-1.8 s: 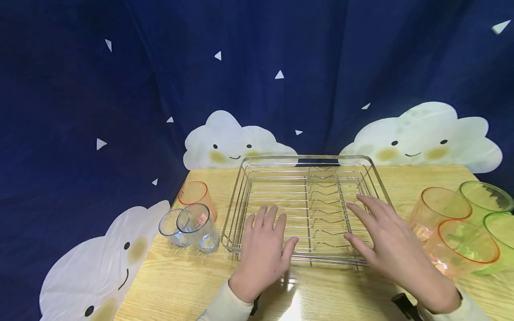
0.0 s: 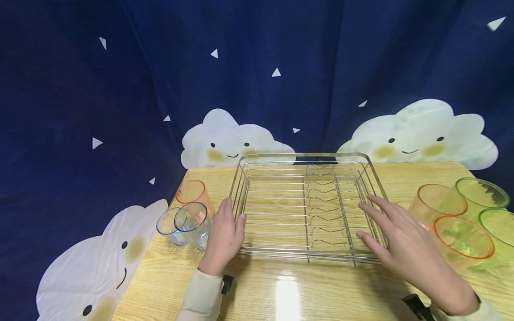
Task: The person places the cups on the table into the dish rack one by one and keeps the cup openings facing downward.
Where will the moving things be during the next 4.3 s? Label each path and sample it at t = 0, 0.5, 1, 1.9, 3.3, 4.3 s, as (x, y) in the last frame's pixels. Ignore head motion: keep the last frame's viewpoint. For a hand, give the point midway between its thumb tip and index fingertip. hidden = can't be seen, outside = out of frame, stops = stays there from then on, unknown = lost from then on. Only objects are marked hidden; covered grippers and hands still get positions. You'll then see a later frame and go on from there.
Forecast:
tall translucent orange cup: (454, 247) (454, 247) (454, 247) (454, 247) (454, 247) (438, 245)
right hand: (359, 218) (358, 220) (365, 220) (411, 212) (445, 219) (446, 231)

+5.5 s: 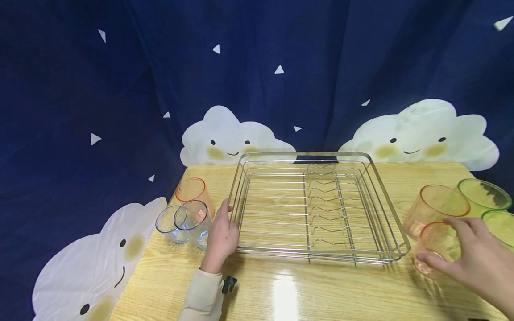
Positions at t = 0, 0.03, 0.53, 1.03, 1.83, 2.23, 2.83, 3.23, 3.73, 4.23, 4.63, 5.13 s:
tall translucent orange cup: (441, 250) (441, 250) (446, 248) (447, 241) (450, 230) (427, 224) (412, 222) (398, 219) (386, 218) (371, 219) (363, 221) (353, 224)

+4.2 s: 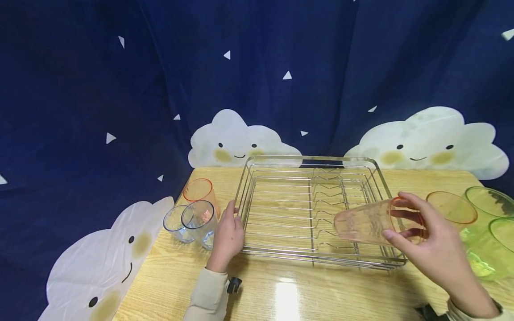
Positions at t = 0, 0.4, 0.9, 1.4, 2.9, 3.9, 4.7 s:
tall translucent orange cup: (375, 222) (367, 224) (358, 226) (353, 227) (343, 232) (336, 237) (324, 239)
left hand: (239, 207) (239, 207) (239, 207) (239, 206) (288, 221) (310, 238) (297, 236)
right hand: (392, 212) (385, 213) (381, 214) (378, 215) (371, 218) (365, 221) (358, 230)

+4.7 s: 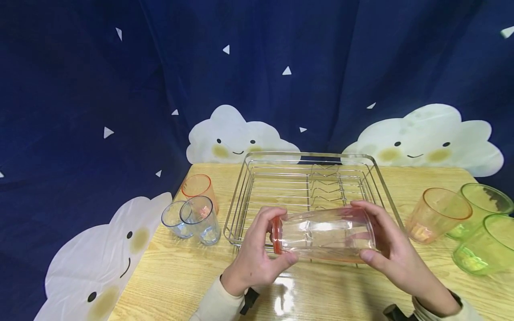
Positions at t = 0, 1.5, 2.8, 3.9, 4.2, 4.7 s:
tall translucent orange cup: (323, 235) (309, 230) (297, 226) (279, 206) (272, 197) (260, 181)
left hand: (296, 232) (286, 227) (276, 223) (261, 206) (253, 196) (245, 177)
right hand: (356, 226) (387, 208) (395, 208) stops

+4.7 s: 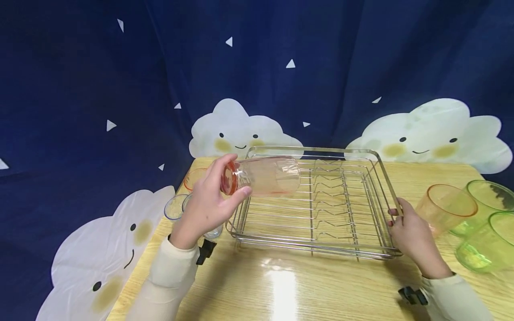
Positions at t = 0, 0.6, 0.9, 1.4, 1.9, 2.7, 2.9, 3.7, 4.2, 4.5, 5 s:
tall translucent orange cup: (261, 177) (261, 160) (263, 159) (263, 157) (263, 156) (263, 161) stops
left hand: (246, 172) (248, 152) (252, 149) (257, 145) (261, 140) (266, 145) (264, 149) (265, 150) (269, 149) stops

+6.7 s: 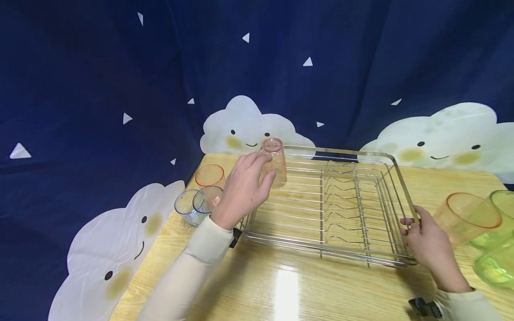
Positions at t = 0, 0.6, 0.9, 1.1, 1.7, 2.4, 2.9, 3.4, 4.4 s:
left hand: (275, 165) (270, 194) (262, 200) (259, 199) (250, 191) stops
right hand: (418, 212) (417, 212) (417, 212) (417, 211) (417, 211) (412, 208) (421, 203) (472, 183) (452, 198)

